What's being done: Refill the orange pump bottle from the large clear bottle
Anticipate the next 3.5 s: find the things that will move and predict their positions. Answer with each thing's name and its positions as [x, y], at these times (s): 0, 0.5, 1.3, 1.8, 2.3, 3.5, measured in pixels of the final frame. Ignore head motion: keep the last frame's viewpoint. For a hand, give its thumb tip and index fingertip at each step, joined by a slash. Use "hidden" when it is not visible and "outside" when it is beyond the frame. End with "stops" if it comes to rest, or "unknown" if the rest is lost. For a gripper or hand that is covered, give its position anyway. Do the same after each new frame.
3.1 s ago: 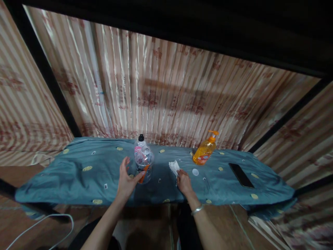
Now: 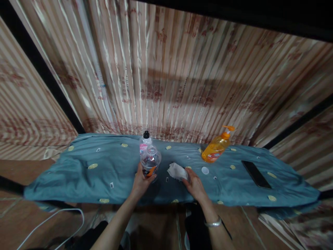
small clear bottle with pink label: [145, 144] [145, 144] [186, 163] [176, 175] [180, 194] [176, 191]
black bottle cap: [146, 135] [146, 135] [205, 148] [184, 159] stops
crumpled white tissue: [177, 172] [194, 183] stops
left hand: [151, 167]/[149, 161] [156, 174]/[145, 159] [148, 187]/[146, 187] [179, 184]/[169, 166] [187, 195]/[181, 183] [183, 198]/[176, 183]
right hand: [182, 177]/[181, 168] [145, 143]/[150, 131] [195, 154]/[195, 151] [174, 165]/[175, 156] [181, 159]/[174, 161] [182, 164]/[178, 162]

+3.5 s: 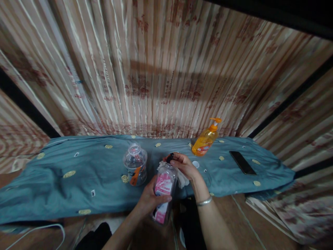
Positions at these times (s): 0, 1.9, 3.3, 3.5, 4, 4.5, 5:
large clear bottle with orange label: [136, 165] [136, 165] [139, 164] [140, 163] [144, 161] [142, 160] [139, 159]
small clear bottle with pink label: [164, 192] [165, 178] [173, 162] stops
black bottle cap: [170, 158] [202, 176] stops
left hand: [172, 198]/[166, 182] [171, 185]/[162, 167] [140, 171]/[135, 165] [143, 173]/[136, 164] [143, 180]/[131, 166] unknown
right hand: [169, 162]/[166, 160] [173, 178]/[172, 167] [169, 164]/[173, 162] stops

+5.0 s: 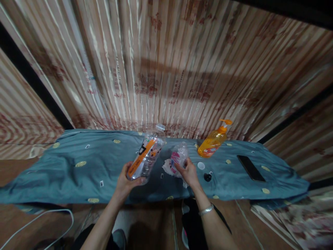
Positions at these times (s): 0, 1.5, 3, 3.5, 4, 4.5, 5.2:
large clear bottle with orange label: [146, 156] [141, 159] [140, 163] [137, 163] [137, 164] [137, 162] [138, 161]
small clear bottle with pink label: [178, 160] [176, 158] [174, 158] stops
left hand: [144, 177]/[133, 164] [123, 167]/[126, 163] [123, 164]/[125, 162] [117, 165]/[120, 161] [119, 167]/[116, 160] [128, 177]/[114, 157] [127, 176]/[113, 161]
right hand: [174, 164]/[180, 163] [172, 163]/[176, 160] [170, 164]/[173, 156] stops

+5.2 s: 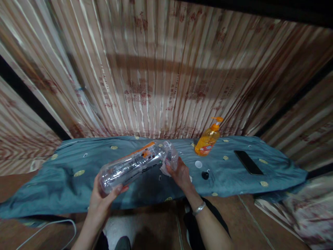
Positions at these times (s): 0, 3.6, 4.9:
left hand: [122, 181]/[109, 168] [119, 180]/[103, 165] [121, 182]/[104, 165]

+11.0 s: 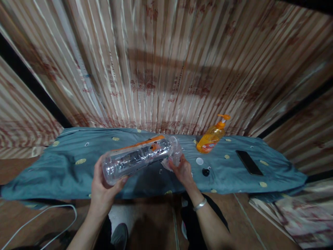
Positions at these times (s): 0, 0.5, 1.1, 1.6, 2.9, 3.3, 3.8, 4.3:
right hand: [170, 161]/[173, 155] [170, 160]/[174, 155] [170, 160]/[174, 155] [170, 160]/[174, 156] [170, 156]/[177, 149] [170, 156]/[175, 150] [171, 155]/[174, 152] [170, 155]/[174, 153]

